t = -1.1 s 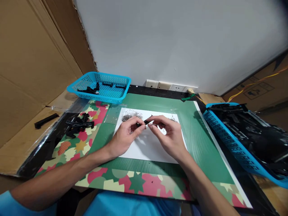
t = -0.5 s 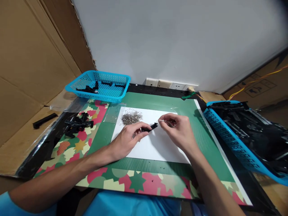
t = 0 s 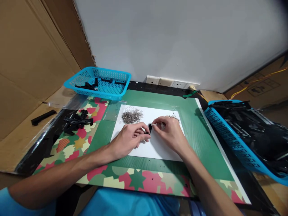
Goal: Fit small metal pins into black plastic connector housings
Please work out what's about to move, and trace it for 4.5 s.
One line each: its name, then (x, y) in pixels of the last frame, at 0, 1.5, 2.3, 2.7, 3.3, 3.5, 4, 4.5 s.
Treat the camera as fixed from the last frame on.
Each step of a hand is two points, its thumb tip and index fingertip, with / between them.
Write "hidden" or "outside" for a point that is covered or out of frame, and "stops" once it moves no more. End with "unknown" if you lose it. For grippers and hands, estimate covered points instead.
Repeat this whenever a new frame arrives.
black plastic connector housing: (149, 129) (150, 130) (151, 129) (151, 128) (255, 134) (263, 98) hidden hidden
thin metal rod tool: (155, 124) (161, 116) (158, 117) (157, 116) hidden hidden hidden (164, 113)
left hand: (152, 135)/(149, 134) (151, 136)/(149, 135) (149, 135)/(148, 135) (150, 135)/(148, 135) (253, 150)/(246, 146) (259, 107)/(246, 103) (247, 99)/(242, 97) (133, 65)/(130, 65)
right hand: (156, 125)/(153, 126) (159, 114)/(158, 119) (155, 117)/(154, 126) (154, 117)/(154, 126) unknown

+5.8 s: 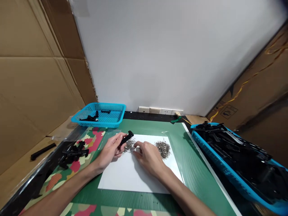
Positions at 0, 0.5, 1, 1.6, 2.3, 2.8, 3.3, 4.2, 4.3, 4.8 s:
black plastic connector housing: (126, 139) (131, 141) (128, 142) (130, 151) (133, 152) (129, 149) (132, 146) (134, 145) (134, 145) (131, 144)
thin metal rod tool: hidden hidden hidden hidden hidden hidden (140, 158) (137, 165) (137, 164) (140, 162)
left hand: (125, 135)/(129, 138) (127, 141)/(129, 138) (127, 142)/(128, 141) (131, 150)/(133, 151) (131, 146)/(131, 145) (132, 147)/(133, 146) (131, 147)/(135, 143) (131, 151)/(133, 142) (131, 151)/(132, 142) (131, 151)/(130, 143)
right hand: (138, 151)/(134, 148) (139, 148)/(138, 150) (141, 143)/(141, 146) (131, 150)/(134, 150) (138, 143)/(140, 145) (138, 146)/(138, 147) (143, 150)/(139, 150) (137, 156)/(133, 158) (135, 155)/(133, 157) (133, 155)/(132, 157)

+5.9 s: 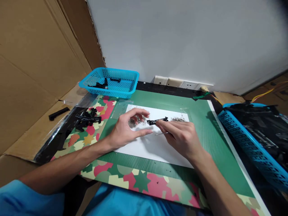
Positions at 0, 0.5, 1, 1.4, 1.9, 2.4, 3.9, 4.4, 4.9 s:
black plastic connector housing: (158, 121) (153, 126) (152, 128) (151, 129) (149, 129) (154, 123) (150, 114) (152, 117) (152, 124)
thin metal rod tool: (161, 134) (159, 134) (158, 126) (156, 119) (154, 122) (203, 103) (179, 119) (176, 122) (160, 130)
left hand: (152, 130)/(150, 115) (148, 129)/(149, 125) (147, 131)/(149, 129) (147, 132)/(149, 129) (146, 131)/(150, 129) (146, 127)/(147, 121) (149, 122)/(151, 122) (150, 125)/(154, 126) (155, 131)/(154, 133)
right hand: (163, 126)/(157, 128) (158, 131)/(155, 129) (161, 121)/(156, 122) (152, 122)/(150, 125) (151, 124)/(150, 130) (200, 105)/(192, 102) (175, 119)/(176, 122) (171, 122)/(170, 123) (155, 132)/(158, 127)

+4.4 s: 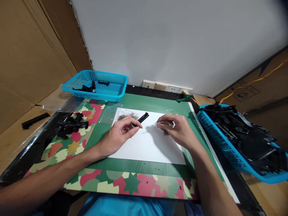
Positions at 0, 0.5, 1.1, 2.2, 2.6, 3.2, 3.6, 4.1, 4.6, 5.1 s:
black plastic connector housing: (140, 120) (141, 126) (143, 125) (140, 119) (141, 118) (141, 124) (143, 133) stops
thin metal rod tool: (162, 123) (148, 131) (148, 131) (140, 128) (139, 129) (146, 127) (152, 128) (150, 129) stops
left hand: (139, 128)/(142, 128) (143, 132)/(143, 135) (142, 132)/(142, 134) (135, 131)/(139, 127) (138, 130)/(142, 125) (140, 128)/(142, 126) (141, 133)/(143, 134) (142, 134)/(143, 134) (142, 132)/(142, 133) (141, 131)/(143, 133)
right hand: (158, 123)/(157, 124) (144, 133)/(146, 129) (144, 131)/(144, 133) (142, 128)/(139, 129) (145, 127)/(142, 129) (150, 124)/(148, 127) (153, 128)/(150, 133) (152, 128)/(148, 132) (152, 129)/(147, 132) (151, 128)/(152, 136)

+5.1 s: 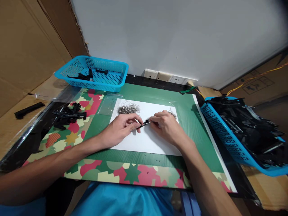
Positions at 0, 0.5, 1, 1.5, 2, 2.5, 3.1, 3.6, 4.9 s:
black plastic connector housing: (143, 124) (143, 125) (144, 124) (144, 114) (144, 113) (142, 114) (145, 124) stops
thin metal rod tool: (151, 122) (154, 122) (154, 111) (156, 109) (159, 108) hidden hidden hidden (155, 121)
left hand: (142, 123)/(144, 125) (142, 125)/(143, 127) (142, 125)/(143, 126) (137, 116)/(139, 116) (137, 115)/(138, 116) (135, 110)/(136, 113) (144, 124)/(144, 127) stops
right hand: (152, 120)/(153, 128) (156, 121)/(154, 125) (157, 113)/(151, 116) (153, 110)/(152, 118) (153, 111)/(150, 117) (158, 114)/(157, 119) (155, 126)/(156, 133) (154, 127)/(160, 134) (151, 123)/(156, 131)

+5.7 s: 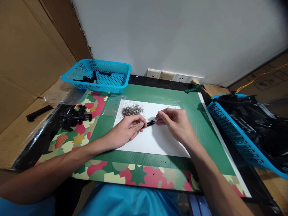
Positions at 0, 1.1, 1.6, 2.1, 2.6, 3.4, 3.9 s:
black plastic connector housing: (148, 124) (148, 123) (147, 120) outside hidden hidden hidden
thin metal rod tool: (163, 113) (160, 114) (152, 123) hidden hidden hidden hidden
left hand: (147, 123)/(146, 127) (145, 122)/(147, 126) (142, 115)/(142, 123) (151, 128)/(153, 117) (149, 128)/(153, 129) (131, 103)/(135, 101) unknown
right hand: (158, 111)/(157, 117) (156, 115)/(155, 123) (151, 121)/(149, 118) (284, 97)/(280, 97) (262, 92)/(265, 94) (159, 115)/(157, 117) (159, 115)/(156, 118)

